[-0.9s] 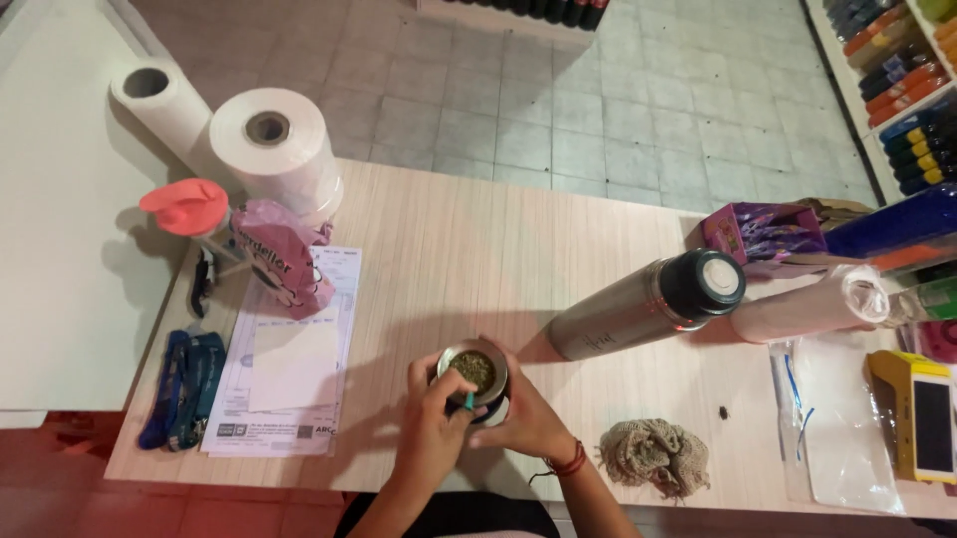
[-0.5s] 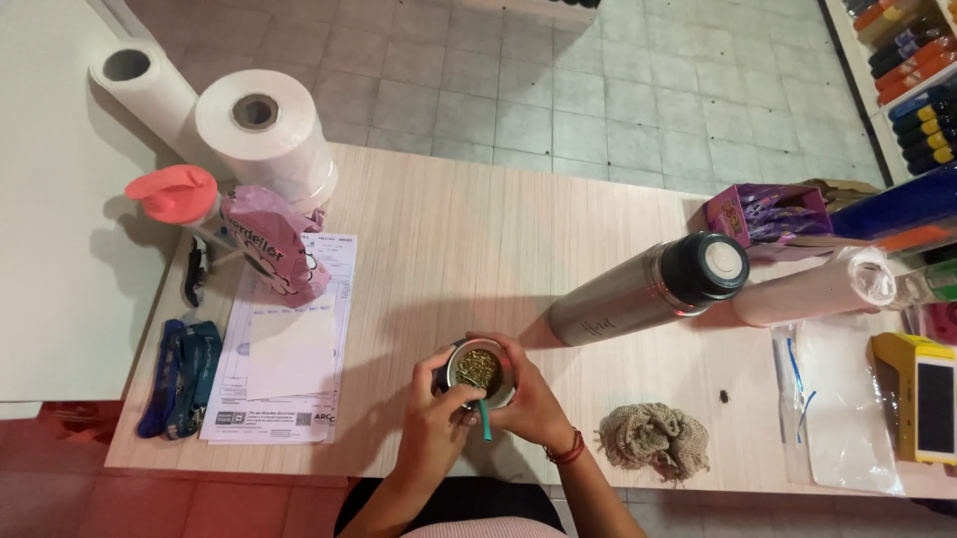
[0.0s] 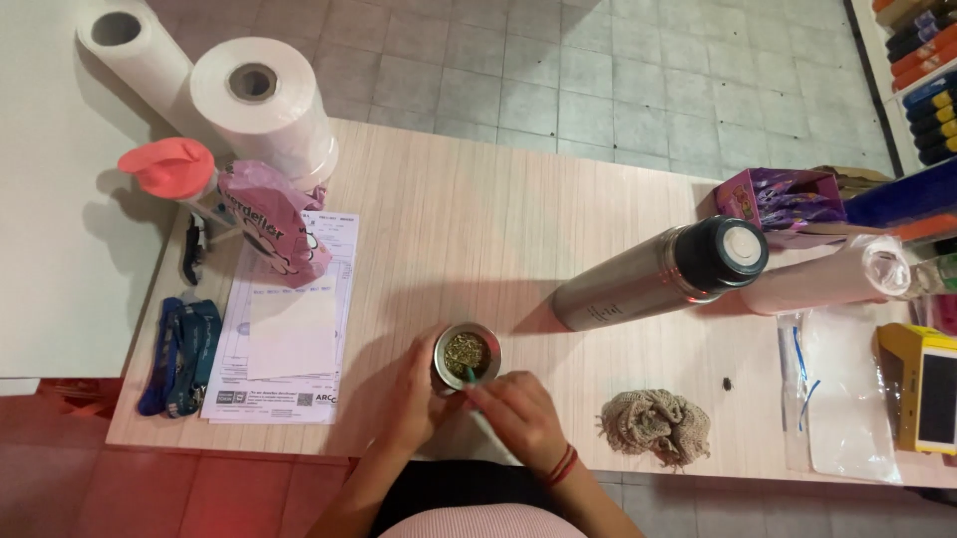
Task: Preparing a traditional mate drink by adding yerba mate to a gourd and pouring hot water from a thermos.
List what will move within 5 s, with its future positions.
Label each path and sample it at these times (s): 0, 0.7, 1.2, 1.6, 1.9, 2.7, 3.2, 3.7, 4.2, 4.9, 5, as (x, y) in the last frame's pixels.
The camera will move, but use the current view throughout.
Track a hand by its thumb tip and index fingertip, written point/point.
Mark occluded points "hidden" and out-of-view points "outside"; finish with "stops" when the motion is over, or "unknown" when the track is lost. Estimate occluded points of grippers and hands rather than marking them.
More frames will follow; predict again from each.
teal bombilla straw: (471, 377) (473, 380) (480, 387) stops
steel thermos with black top: (655, 276) (655, 276) (655, 276) (655, 276) (655, 276) (640, 290) (627, 290) (621, 367) stops
left hand: (478, 388)/(440, 323) (478, 388)/(450, 328) (458, 395)/(426, 328) (261, 310)/(260, 294) (302, 312)/(307, 302) (401, 386)/(407, 375) (475, 404)/(438, 327) (492, 397)/(463, 327) stops
right hand: (473, 396)/(472, 384) (483, 396)/(478, 392) (495, 394)/(501, 371) (525, 394)/(523, 401) (677, 326)/(728, 324) (674, 273)/(760, 253) (593, 332)/(671, 258) (608, 402)/(575, 322) stops

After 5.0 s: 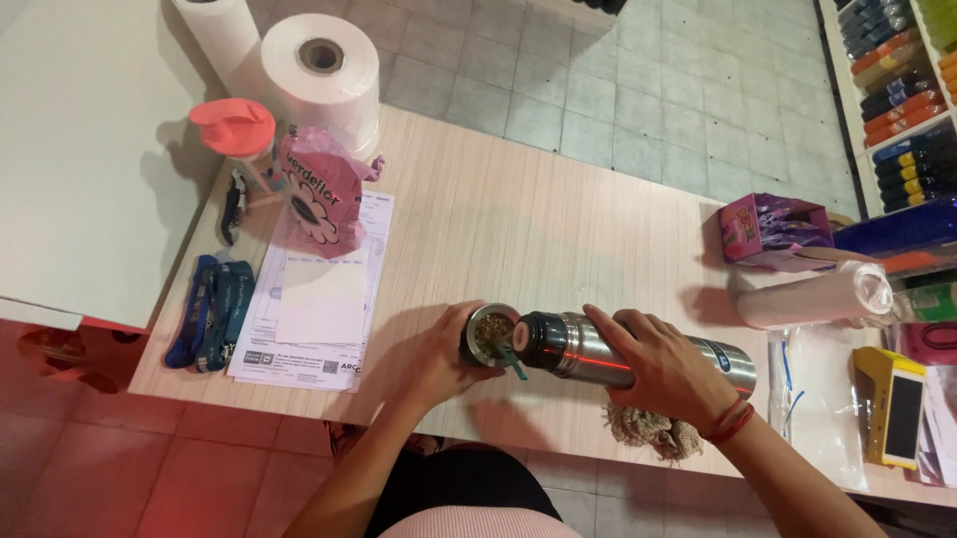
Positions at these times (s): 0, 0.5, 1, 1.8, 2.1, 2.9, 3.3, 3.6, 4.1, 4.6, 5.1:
metal-rimmed mate gourd: (490, 336) (492, 337) (491, 339) (478, 344) (483, 351) (482, 353) (481, 347) (481, 345) (484, 344) (488, 341) (470, 331)
teal bombilla straw: (513, 363) (513, 363) (513, 363) (485, 353) (486, 364) (489, 372) (493, 373) (495, 371) (499, 372) (506, 367) (484, 360)
steel thermos with black top: (634, 353) (581, 324) (617, 302) (630, 301) (630, 301) (626, 349) (638, 349) (639, 347) (646, 346) (598, 335) (614, 315)
left hand: (507, 374)/(483, 308) (505, 374)/(485, 308) (504, 376)/(489, 319) (490, 368)/(485, 348) (495, 380)/(490, 359) (493, 391)/(487, 339) (496, 388)/(464, 299) (498, 390)/(467, 299) (503, 390)/(475, 303) (508, 387)/(481, 308) (485, 365)/(456, 311)
right hand: (617, 388)/(589, 309) (577, 372)/(597, 279) (575, 315)/(671, 280) (572, 389)/(576, 350) (575, 345)/(661, 323) (635, 388)/(627, 307) (654, 383)/(629, 307) (656, 382)/(632, 305) (657, 386)/(639, 303) (615, 387)/(628, 298) (555, 334)/(610, 299)

